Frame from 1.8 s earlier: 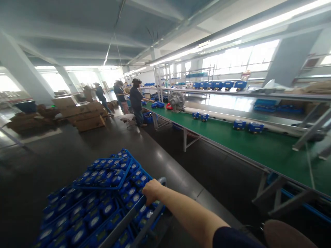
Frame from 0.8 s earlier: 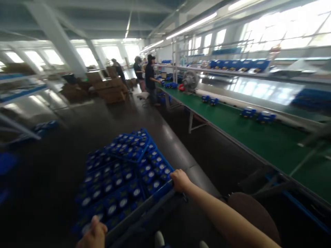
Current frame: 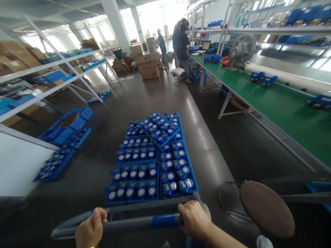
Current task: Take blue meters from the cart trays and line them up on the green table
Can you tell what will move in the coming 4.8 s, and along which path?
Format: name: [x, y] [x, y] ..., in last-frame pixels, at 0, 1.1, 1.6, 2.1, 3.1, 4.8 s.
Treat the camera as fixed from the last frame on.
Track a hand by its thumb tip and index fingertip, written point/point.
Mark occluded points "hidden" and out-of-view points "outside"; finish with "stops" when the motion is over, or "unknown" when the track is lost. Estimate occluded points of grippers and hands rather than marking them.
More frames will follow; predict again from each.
cart loaded with blue meter trays: [150, 172] [153, 182] stops
blue water meter: hidden hidden [171, 143] [171, 143] [171, 143] [203, 129]
right hand: [183, 224]/[181, 215] [257, 223]/[264, 225] unknown

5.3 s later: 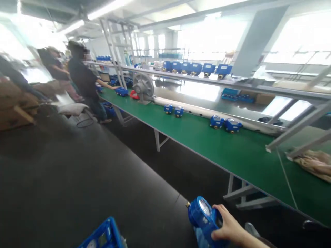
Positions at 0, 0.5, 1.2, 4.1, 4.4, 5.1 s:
blue water meter: outside [157, 150] [182, 116] [188, 115] [189, 114] [191, 110]
blue water meter: [208, 197] [225, 150] [232, 132] [230, 118] stops

